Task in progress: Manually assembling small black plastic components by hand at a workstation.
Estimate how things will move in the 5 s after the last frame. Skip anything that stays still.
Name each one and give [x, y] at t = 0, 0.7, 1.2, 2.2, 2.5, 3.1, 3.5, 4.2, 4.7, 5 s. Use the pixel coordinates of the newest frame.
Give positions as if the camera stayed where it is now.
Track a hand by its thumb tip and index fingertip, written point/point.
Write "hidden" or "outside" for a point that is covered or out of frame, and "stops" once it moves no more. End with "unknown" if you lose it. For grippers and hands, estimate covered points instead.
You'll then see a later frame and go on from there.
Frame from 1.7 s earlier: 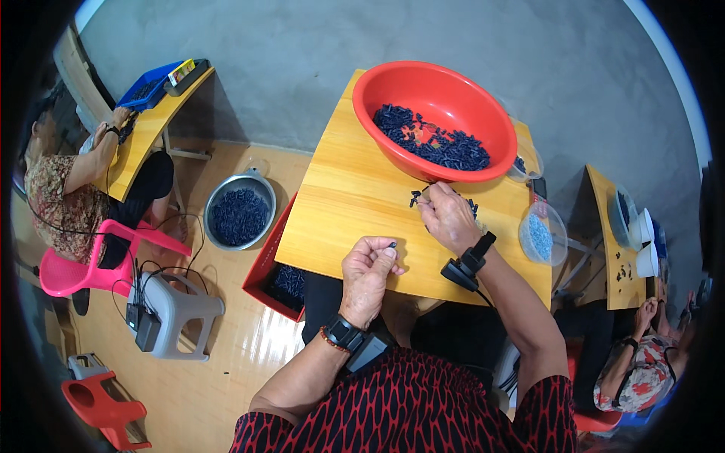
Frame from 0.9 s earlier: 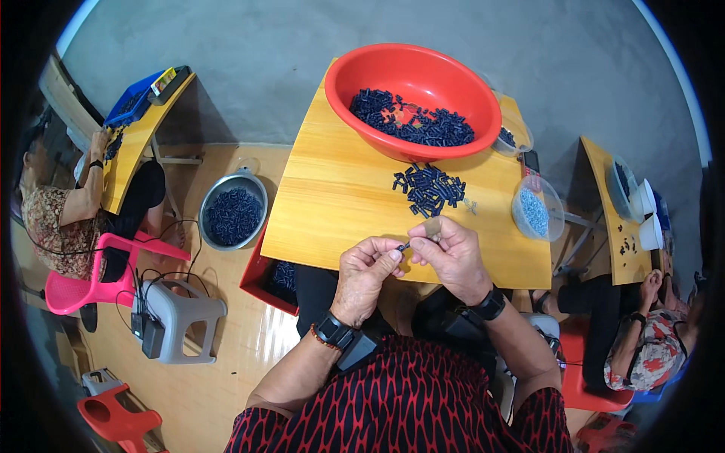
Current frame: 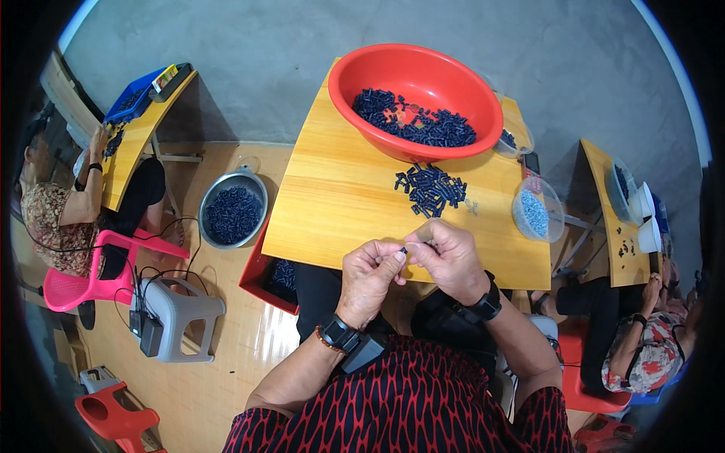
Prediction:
small dark plastic tube: [403, 250] [414, 257] [419, 262] [389, 241] hidden hidden hidden hidden hidden hidden
left hand: [403, 254]/[404, 251] [408, 262]/[411, 260] [411, 262]/[416, 263] [388, 248]/[388, 251] [223, 226]/[220, 231] [227, 247]/[221, 244] [357, 198]/[355, 191] [395, 209]/[397, 200] [401, 218]/[407, 211] [411, 225]/[410, 218]
right hand: [411, 243]/[413, 245] [423, 262]/[420, 249] [414, 278]/[414, 257] [422, 272]/[423, 249] [478, 239]/[481, 231] [484, 217]/[485, 211] [473, 213]/[473, 213] [460, 252]/[465, 250] [459, 251]/[458, 244] [459, 248]/[456, 243]

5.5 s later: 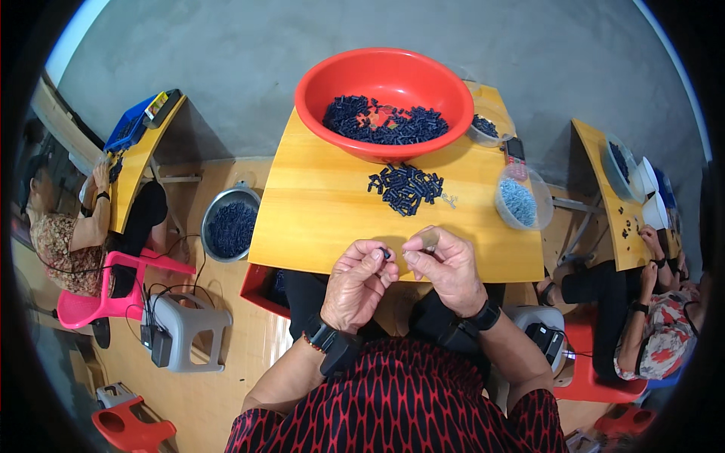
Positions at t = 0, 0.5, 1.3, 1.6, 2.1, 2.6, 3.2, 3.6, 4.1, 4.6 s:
small dark plastic tube: [386, 254] [384, 255] [378, 252] [373, 253] [386, 259] [387, 259] [385, 257] [376, 254] [356, 241] [362, 239]
left hand: [373, 252]/[379, 249] [384, 258]/[383, 247] [380, 257]/[377, 248] [368, 254]/[365, 249] [379, 262]/[375, 256] [381, 263]/[374, 261] [378, 261]/[372, 262] [375, 258]/[366, 260] [356, 244]/[352, 237] [358, 243]/[359, 237]
right hand: [411, 255]/[407, 248] [407, 256]/[405, 248] [405, 252]/[403, 246] [407, 254]/[404, 247] [415, 253]/[411, 243] [399, 258]/[396, 252] [397, 261]/[394, 257] [385, 259]/[382, 259] [383, 190]/[379, 186] [375, 198]/[375, 193]

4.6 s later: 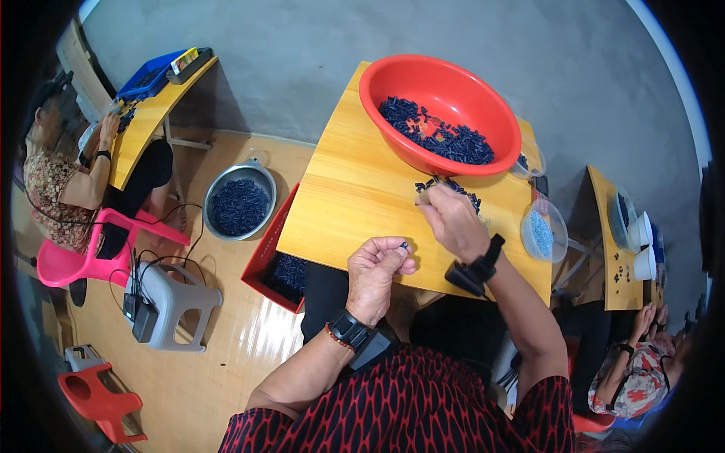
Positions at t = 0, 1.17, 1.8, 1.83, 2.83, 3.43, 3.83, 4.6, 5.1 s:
small dark plastic tube: [404, 245] [428, 265] [429, 265] [428, 265] [425, 261] [431, 272] hidden hidden hidden
left hand: [401, 248]/[401, 242] [423, 267]/[422, 262] [425, 269]/[424, 264] [425, 268]/[424, 264] [420, 266]/[421, 261] [429, 274]/[430, 276] [426, 277]/[426, 279] [246, 231]/[251, 234] [252, 240]/[257, 242]
right hand: [425, 207]/[424, 202] [439, 265]/[441, 257] [439, 265]/[440, 261] [439, 265]/[440, 261] [431, 279]/[436, 249] [427, 284]/[432, 267] [422, 289]/[429, 272] [445, 230]/[449, 227] [453, 244]/[453, 242]

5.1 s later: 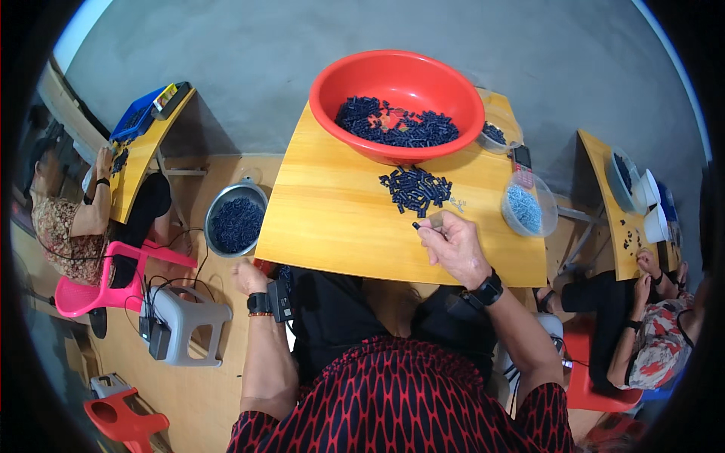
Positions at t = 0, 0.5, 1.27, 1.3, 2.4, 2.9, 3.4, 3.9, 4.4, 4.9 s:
small dark plastic tube: [416, 225] [403, 249] [394, 249] [394, 249] [396, 250] [393, 247] [396, 249] stops
left hand: [244, 253]/[249, 255] [397, 254]/[399, 248] [395, 252]/[395, 247] [395, 253]/[395, 247] [397, 254]/[397, 248] [394, 251]/[393, 245] [396, 252]/[395, 246] [396, 256]/[395, 251] stops
right hand: [422, 231]/[424, 229] [410, 256]/[408, 252] [468, 214]/[471, 212] [468, 214]/[470, 212] [463, 219]/[466, 218] [425, 237]/[423, 231] [404, 241]/[399, 239] [402, 245]/[398, 245] [408, 248]/[405, 245] [405, 255]/[406, 252]

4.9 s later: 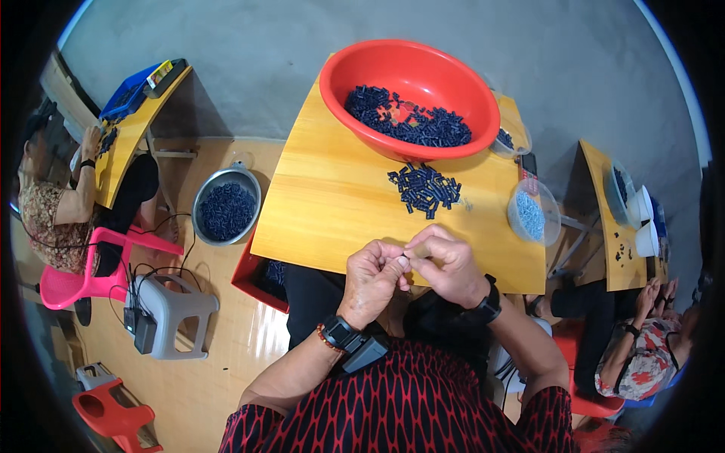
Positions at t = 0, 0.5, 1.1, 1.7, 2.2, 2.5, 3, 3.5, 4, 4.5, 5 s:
small dark plastic tube: [403, 256] [379, 233] [380, 233] [385, 235] [401, 245] [403, 248] [403, 249] [404, 249] [410, 254] [402, 249] [395, 243]
left hand: [406, 257]/[406, 256] [380, 237]/[377, 233] [382, 237]/[378, 233] [386, 241]/[384, 235] [398, 250]/[400, 245] [399, 253]/[402, 248] [402, 256]/[403, 253] [400, 253]/[402, 254] [406, 257]/[410, 261] [402, 258]/[403, 263] [391, 247]/[396, 249]
right hand: [414, 258]/[415, 255] [412, 185]/[412, 181] [399, 186]/[408, 184] [410, 236]/[408, 229] [411, 243]/[408, 238] [415, 244]/[410, 240] [415, 256]/[408, 252] [412, 264]/[412, 250] [408, 267]/[408, 246] [405, 271]/[405, 246] [429, 264]/[432, 235]

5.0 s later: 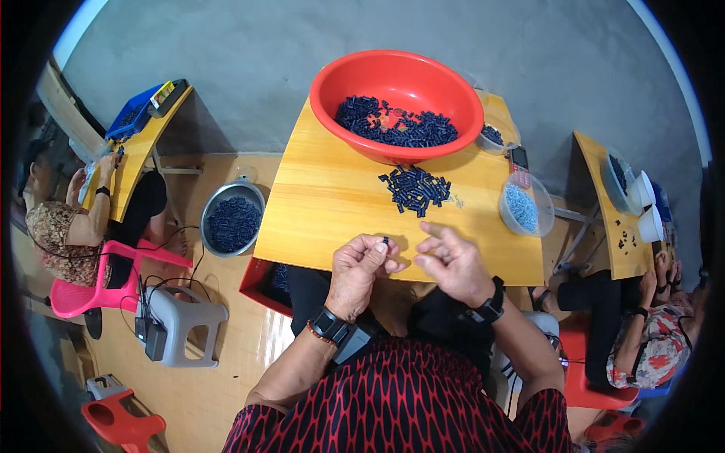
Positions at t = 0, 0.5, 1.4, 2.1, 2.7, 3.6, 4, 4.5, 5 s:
small dark plastic tube: hidden hidden hidden [377, 211] [368, 223] [368, 221] [369, 221] [368, 222] [407, 252]
left hand: [382, 244]/[387, 246] [244, 270]/[237, 268] [384, 206]/[390, 198] [373, 215]/[376, 205] [366, 231]/[368, 219] [364, 228]/[366, 219] [367, 228]/[372, 209] [363, 225]/[364, 218] [405, 255]/[401, 248]
right hand: [420, 260]/[423, 232] [452, 257]/[452, 251] [452, 261]/[452, 252] [459, 251]/[457, 244] [465, 217]/[464, 213] [466, 222]/[468, 217] [465, 225]/[467, 219] [456, 246]/[456, 244] [427, 251]/[423, 243]

